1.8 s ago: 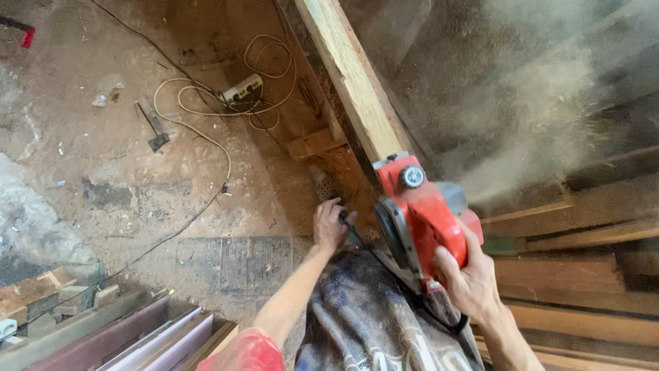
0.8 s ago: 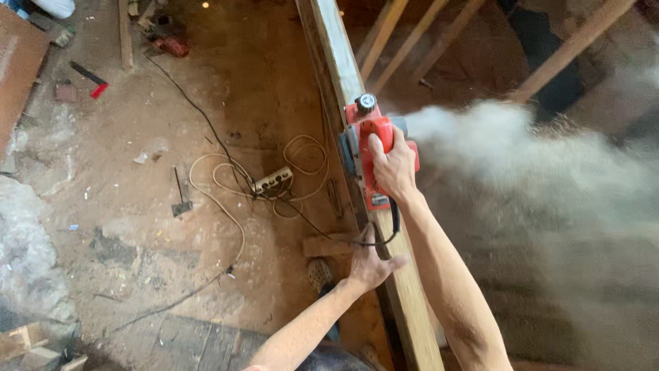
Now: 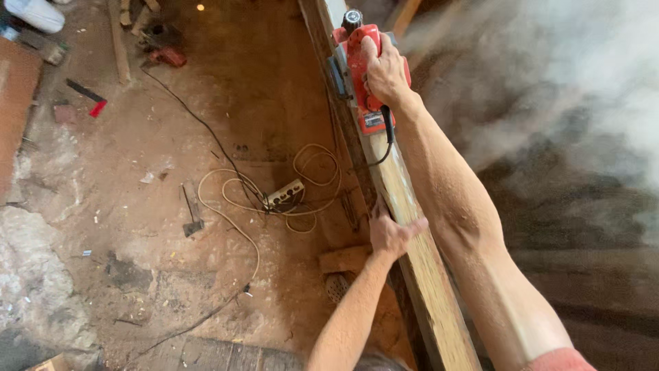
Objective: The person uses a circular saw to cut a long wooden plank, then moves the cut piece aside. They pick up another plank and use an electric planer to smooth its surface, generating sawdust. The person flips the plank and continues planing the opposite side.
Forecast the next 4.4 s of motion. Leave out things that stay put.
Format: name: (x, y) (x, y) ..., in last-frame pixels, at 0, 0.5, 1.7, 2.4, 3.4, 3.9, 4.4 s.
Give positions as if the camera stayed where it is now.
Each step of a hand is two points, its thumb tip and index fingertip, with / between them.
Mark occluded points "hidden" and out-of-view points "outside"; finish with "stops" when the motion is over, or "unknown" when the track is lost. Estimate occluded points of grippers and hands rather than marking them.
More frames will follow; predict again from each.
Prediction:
red electric planer: (368, 72) (405, 202) hidden outside outside (446, 317) (397, 190)
left hand: (423, 220)/(390, 214) (365, 265)/(376, 259) (377, 294)/(370, 278) outside outside outside/(406, 364) (435, 290)/(394, 255)
right hand: (367, 38)/(369, 35) (415, 186)/(413, 166) unknown

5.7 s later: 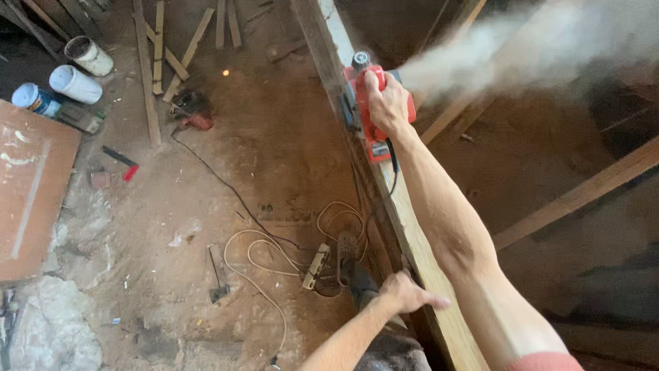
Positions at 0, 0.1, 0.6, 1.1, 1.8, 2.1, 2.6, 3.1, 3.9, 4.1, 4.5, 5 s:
red electric planer: (375, 106) (370, 86) (397, 163) (447, 293) (359, 60) (350, 37) (403, 155) (366, 74) outside outside outside (342, 12)
left hand: (446, 302)/(403, 276) (443, 301)/(406, 274) (411, 314)/(402, 274) (385, 307)/(382, 296) (333, 248)/(325, 244) (326, 210)/(318, 205) (342, 158)/(337, 152) (334, 120)/(333, 114) (315, 49)/(321, 22) (317, 48)/(322, 22) (324, 49)/(323, 28) (327, 52)/(323, 31)
right hand: (370, 74)/(375, 77) (368, 52)/(370, 50) (403, 147)/(396, 130) (466, 297)/(459, 272) (360, 31)/(362, 33) (349, 9)/(354, 10) (416, 161)/(414, 150) (372, 61)/(373, 60) outside outside outside (352, 9)/(356, 10)

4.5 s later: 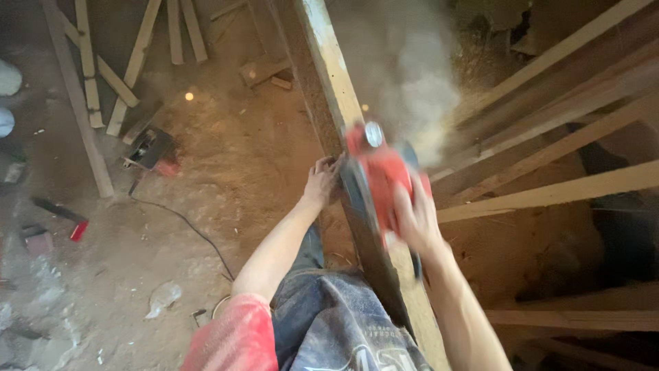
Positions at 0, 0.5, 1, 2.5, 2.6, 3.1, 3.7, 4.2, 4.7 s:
red electric planer: (383, 185) (400, 238) (333, 42) (376, 154) (377, 164) (323, 26) outside outside (334, 45)
left hand: (346, 186)/(344, 155) (348, 185)/(343, 154) (321, 117)/(322, 92) (320, 130)/(324, 91) (319, 131)/(324, 93) (328, 139)/(326, 107) (321, 130)/(326, 100) (322, 126)/(325, 97) (344, 171)/(338, 135)
right hand: (400, 188)/(399, 168) (419, 255)/(416, 231) (338, 23)/(344, 11) (392, 165)/(391, 149) (393, 176)/(393, 160) (327, 13)/(333, 8) outside outside (342, 22)/(345, 14)

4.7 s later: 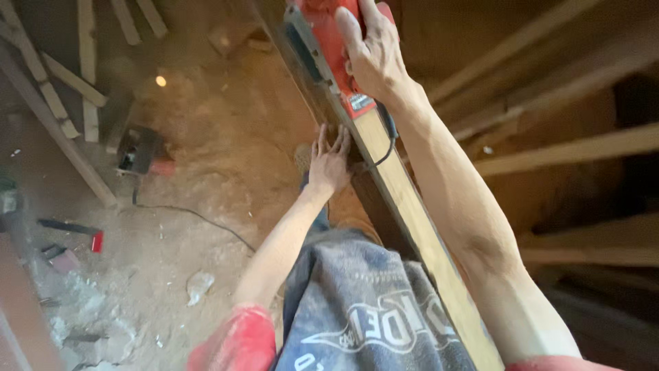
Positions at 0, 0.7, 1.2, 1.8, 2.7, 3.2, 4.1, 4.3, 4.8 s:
red electric planer: (335, 46) (466, 314) (422, 243) outside outside outside outside outside outside
long pale wooden plank: (402, 196) (402, 196) (402, 196) (402, 196) (402, 196) (402, 196) (402, 196) (402, 196) outside
left hand: (359, 168)/(346, 128) (378, 226)/(382, 194) (403, 257)/(395, 224) outside/(452, 334) outside outside outside outside outside
right hand: (343, 16)/outside (487, 334)/(482, 300) (442, 232)/(431, 208) outside/(488, 352) outside outside outside outside outside

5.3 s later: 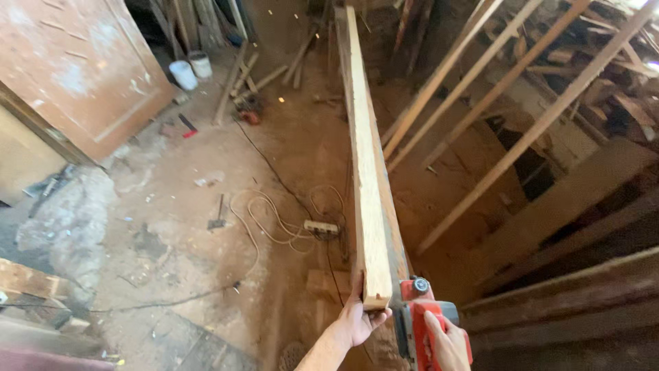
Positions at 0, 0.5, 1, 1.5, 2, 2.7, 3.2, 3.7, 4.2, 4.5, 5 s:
red electric planer: (427, 330) (398, 312) (401, 310) (407, 318) (402, 314) (398, 310) outside (421, 366) (398, 318) (393, 279) (388, 241)
long pale wooden plank: (368, 165) (374, 116) (386, 128) (373, 146) (388, 140) (385, 148) (378, 204) (383, 241) stops
left hand: (356, 272)/(386, 291) (356, 167)/(400, 197) (376, 164)/(410, 189) (349, 212)/(400, 205) (355, 167)/(407, 160) (366, 171)/(401, 180) (403, 296)/(374, 279) (366, 283)/(369, 279) (363, 292)/(373, 290) (369, 321)/(377, 317) (369, 368)/(372, 351)
right hand: (428, 313)/(421, 317) (398, 281)/(394, 300) (401, 280)/(397, 302) (402, 280)/(398, 301) (401, 280)/(397, 300) (399, 282)/(396, 301) outside/(434, 362) outside (394, 334)/(397, 326) (390, 287)/(391, 284) (381, 229)/(382, 227)

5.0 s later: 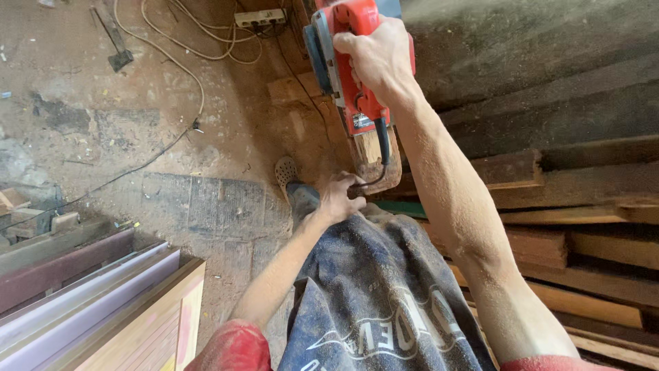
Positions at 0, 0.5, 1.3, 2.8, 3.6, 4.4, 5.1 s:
red electric planer: (355, 60) outside outside (471, 163) (405, 139) (402, 140) (366, 80)
long pale wooden plank: (355, 77) (355, 77) (355, 77) outside outside (285, 20) (238, 14)
left hand: (359, 199)/(359, 181) (377, 151)/(359, 127) (371, 60)/(327, 65) (386, 140)/(351, 120) outside (336, 150)/(294, 128) (286, 162)/(252, 141)
right hand: (339, 40)/(341, 34) outside outside (462, 162)/(468, 154) (395, 139)/(393, 131) (395, 134)/(395, 120) (357, 79)/(358, 72)

